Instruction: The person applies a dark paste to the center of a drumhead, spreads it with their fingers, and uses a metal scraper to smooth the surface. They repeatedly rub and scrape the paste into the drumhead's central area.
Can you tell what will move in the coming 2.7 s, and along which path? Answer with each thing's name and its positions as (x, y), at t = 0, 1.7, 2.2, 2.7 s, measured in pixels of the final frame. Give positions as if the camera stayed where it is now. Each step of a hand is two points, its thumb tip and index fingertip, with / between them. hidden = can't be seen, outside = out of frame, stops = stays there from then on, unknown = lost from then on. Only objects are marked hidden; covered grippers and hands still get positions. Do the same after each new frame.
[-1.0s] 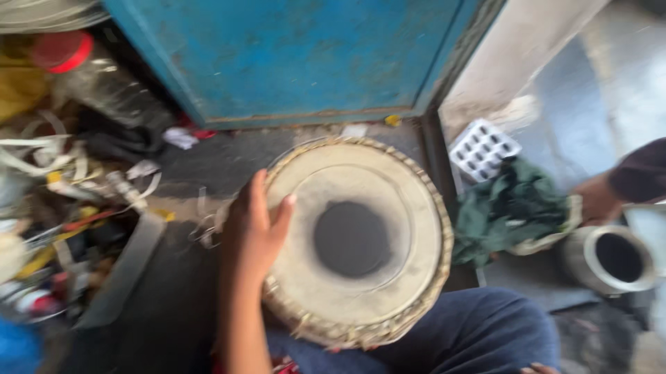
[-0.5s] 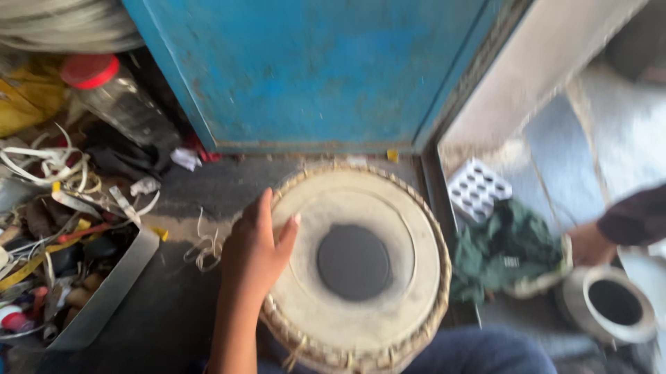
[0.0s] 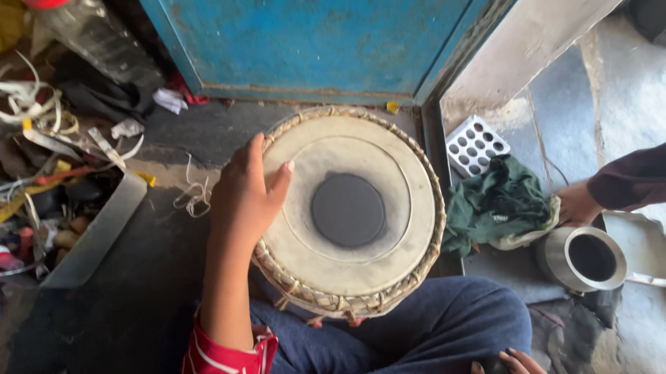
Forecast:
left hand: (288, 165)/(257, 133) (293, 174)/(261, 136) stops

